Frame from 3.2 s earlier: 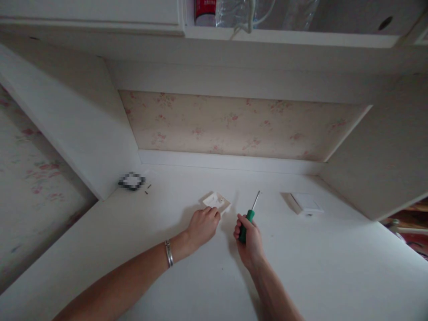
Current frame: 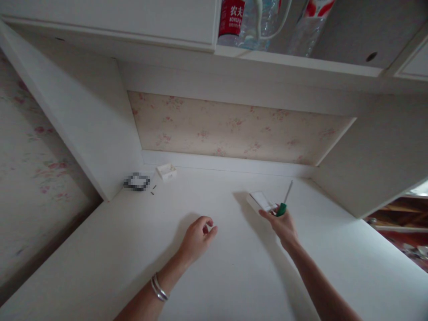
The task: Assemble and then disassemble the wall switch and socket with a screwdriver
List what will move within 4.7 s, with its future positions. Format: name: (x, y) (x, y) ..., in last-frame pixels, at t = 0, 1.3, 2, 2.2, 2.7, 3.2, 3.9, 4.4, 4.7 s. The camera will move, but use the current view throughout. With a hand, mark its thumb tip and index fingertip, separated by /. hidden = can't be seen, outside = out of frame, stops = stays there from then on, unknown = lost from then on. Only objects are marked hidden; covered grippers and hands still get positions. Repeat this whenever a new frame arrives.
green-handled screwdriver: (284, 206) (245, 203) (249, 211) (248, 211) (249, 211) (247, 210) (250, 212) stops
square wall switch with back box: (261, 204) (211, 215) (212, 216) (213, 216) (212, 216) (213, 216) (215, 219) stops
white square trim frame: (263, 202) (211, 213) (213, 214) (213, 214) (213, 214) (213, 214) (215, 216) (217, 218) (218, 220)
small white rocker cover: hidden (214, 213) (215, 213) (216, 213) (215, 213) (216, 213) (218, 216) (219, 219) (220, 219)
left hand: (216, 228)/(213, 227) (210, 228)/(205, 204) (207, 225)/(202, 203) (207, 225)/(203, 204) (207, 225)/(202, 204) (207, 225)/(202, 204) (208, 227)/(205, 206) (207, 228)/(207, 207) (208, 229)/(208, 208)
right hand: (262, 211)/(270, 209) (244, 215)/(249, 204) (262, 207)/(259, 210) (261, 207)/(259, 211) (261, 206)/(259, 211) (258, 207)/(258, 209) (261, 208)/(262, 212) stops

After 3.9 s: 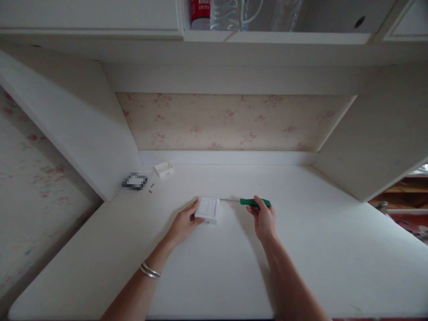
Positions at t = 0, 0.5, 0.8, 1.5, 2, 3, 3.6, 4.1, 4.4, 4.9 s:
green-handled screwdriver: (244, 202) (246, 203) (244, 204) (247, 205) (249, 205) (249, 207) (246, 209) (246, 207) (245, 208) (242, 211)
white square trim frame: (207, 208) (208, 209) (209, 211) (209, 210) (211, 212) (207, 214) (201, 207) (186, 188) (184, 177) (182, 178)
left hand: (203, 219)/(200, 199) (202, 220)/(202, 200) (203, 221)/(202, 201) (203, 221)/(203, 201) (206, 225)/(204, 205) (209, 230)/(203, 202) (203, 218)/(195, 197) (188, 195)/(184, 189) (186, 183)/(182, 179) (206, 229)/(206, 203)

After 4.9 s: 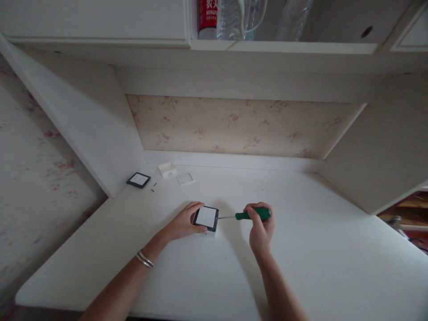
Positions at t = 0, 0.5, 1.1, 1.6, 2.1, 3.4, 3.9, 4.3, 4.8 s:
green-handled screwdriver: (241, 216) (233, 207) (242, 212) (243, 215) (226, 206) (229, 207) (242, 215) (243, 215) (235, 211)
right hand: (251, 209)/(256, 208) (241, 186)/(247, 193) (254, 197)/(258, 207) (256, 201)/(259, 210) (228, 188)/(235, 193) (230, 191)/(237, 195) (252, 202)/(258, 211) (256, 203)/(258, 208) (245, 215)/(243, 208)

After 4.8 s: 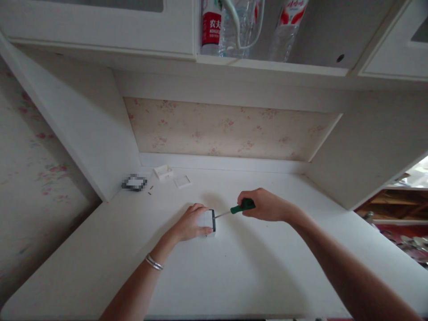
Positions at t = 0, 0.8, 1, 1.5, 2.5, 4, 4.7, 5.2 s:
green-handled screwdriver: (235, 210) (240, 219) (238, 220) (241, 222) (244, 216) (238, 225) (225, 220) (229, 228)
small white rocker cover: (209, 218) (208, 219) (208, 218) (203, 211) (189, 195) (181, 182) stops
left hand: (211, 232)/(212, 211) (211, 232)/(211, 211) (211, 233)/(211, 211) (207, 223)/(205, 204) (193, 201)/(191, 192) (202, 230)/(201, 207) stops
right hand: (244, 213)/(242, 206) (245, 224)/(240, 226) (244, 226)/(239, 227) (245, 228)/(239, 223) (246, 220)/(242, 217) (242, 228)/(239, 225) (231, 221)/(232, 230) (235, 231)/(230, 231)

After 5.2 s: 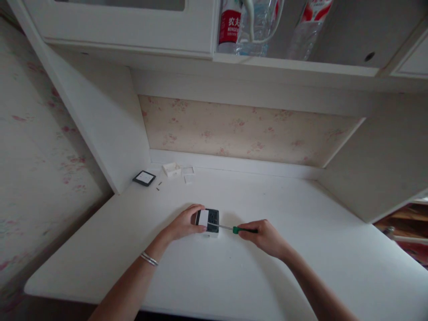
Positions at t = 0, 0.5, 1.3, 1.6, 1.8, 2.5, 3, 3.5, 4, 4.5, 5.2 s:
green-handled screwdriver: (235, 230) (238, 233) (232, 236) (231, 236) (231, 237) (231, 238) (232, 230) (234, 234) (233, 241) (234, 240) (235, 236)
right hand: (241, 233)/(237, 233) (243, 236)/(239, 237) (236, 239)/(230, 239) (236, 239)/(230, 238) (236, 240)/(230, 239) (235, 241)/(231, 238) (238, 234)/(231, 232) (241, 238)/(234, 234) (238, 245)/(232, 246) (238, 244)/(234, 247) (239, 239)/(236, 241)

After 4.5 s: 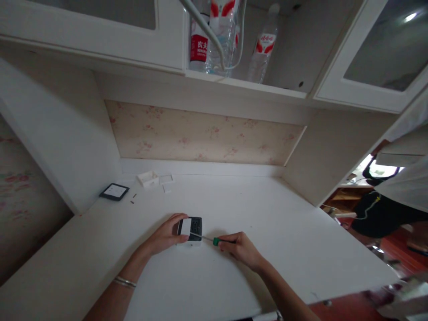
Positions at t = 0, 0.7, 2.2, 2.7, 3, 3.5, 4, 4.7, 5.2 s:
green-handled screwdriver: (216, 242) (217, 237) (215, 226) (219, 218) (215, 216) (216, 222) (215, 224) (214, 226) (214, 229)
right hand: (220, 244)/(217, 248) (221, 239)/(218, 242) (218, 225)/(215, 229) (222, 218)/(219, 220) (218, 218)/(216, 220) (220, 224)/(215, 223) (218, 227)/(214, 224) (219, 228)/(214, 229) (218, 232)/(213, 229)

